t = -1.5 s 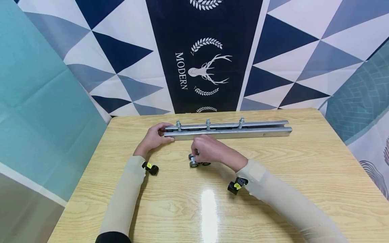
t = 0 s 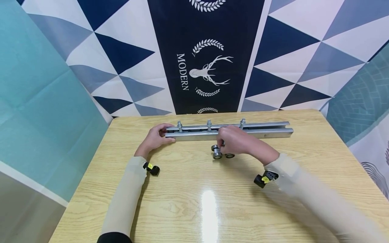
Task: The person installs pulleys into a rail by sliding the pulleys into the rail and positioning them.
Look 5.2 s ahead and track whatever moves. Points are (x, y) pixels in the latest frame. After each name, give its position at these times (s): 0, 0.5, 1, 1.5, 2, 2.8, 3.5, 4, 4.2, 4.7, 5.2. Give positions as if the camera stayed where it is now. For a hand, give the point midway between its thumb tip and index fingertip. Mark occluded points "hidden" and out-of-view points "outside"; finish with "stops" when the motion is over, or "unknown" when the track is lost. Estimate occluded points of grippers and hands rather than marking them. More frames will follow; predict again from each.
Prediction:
four-wheeled metal pulley with bolt: (222, 151) (240, 147) (258, 141) (277, 134) (292, 128) (303, 123) (303, 127) (300, 131) stops
right hand: (228, 149) (247, 145) (266, 138) (284, 131) (299, 123) (311, 118) (310, 122) (304, 125) (304, 125) (306, 122) (306, 121)

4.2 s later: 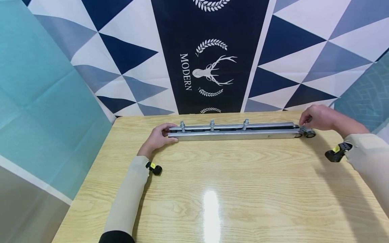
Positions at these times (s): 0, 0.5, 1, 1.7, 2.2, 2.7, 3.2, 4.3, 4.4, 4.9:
four-wheeled metal pulley with bolt: (305, 132) (305, 131) (304, 131) (300, 129) (299, 130) (296, 129) (288, 127) (281, 127) stops
right hand: (309, 126) (311, 123) (311, 122) (306, 121) (305, 121) (302, 120) (295, 121) (288, 122) stops

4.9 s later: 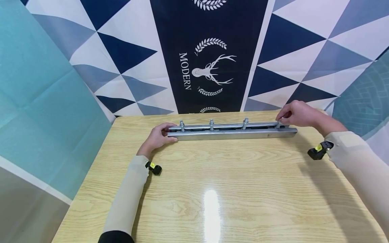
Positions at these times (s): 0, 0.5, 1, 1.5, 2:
right hand: (286, 121) (283, 120) (289, 112) (287, 118) (287, 118)

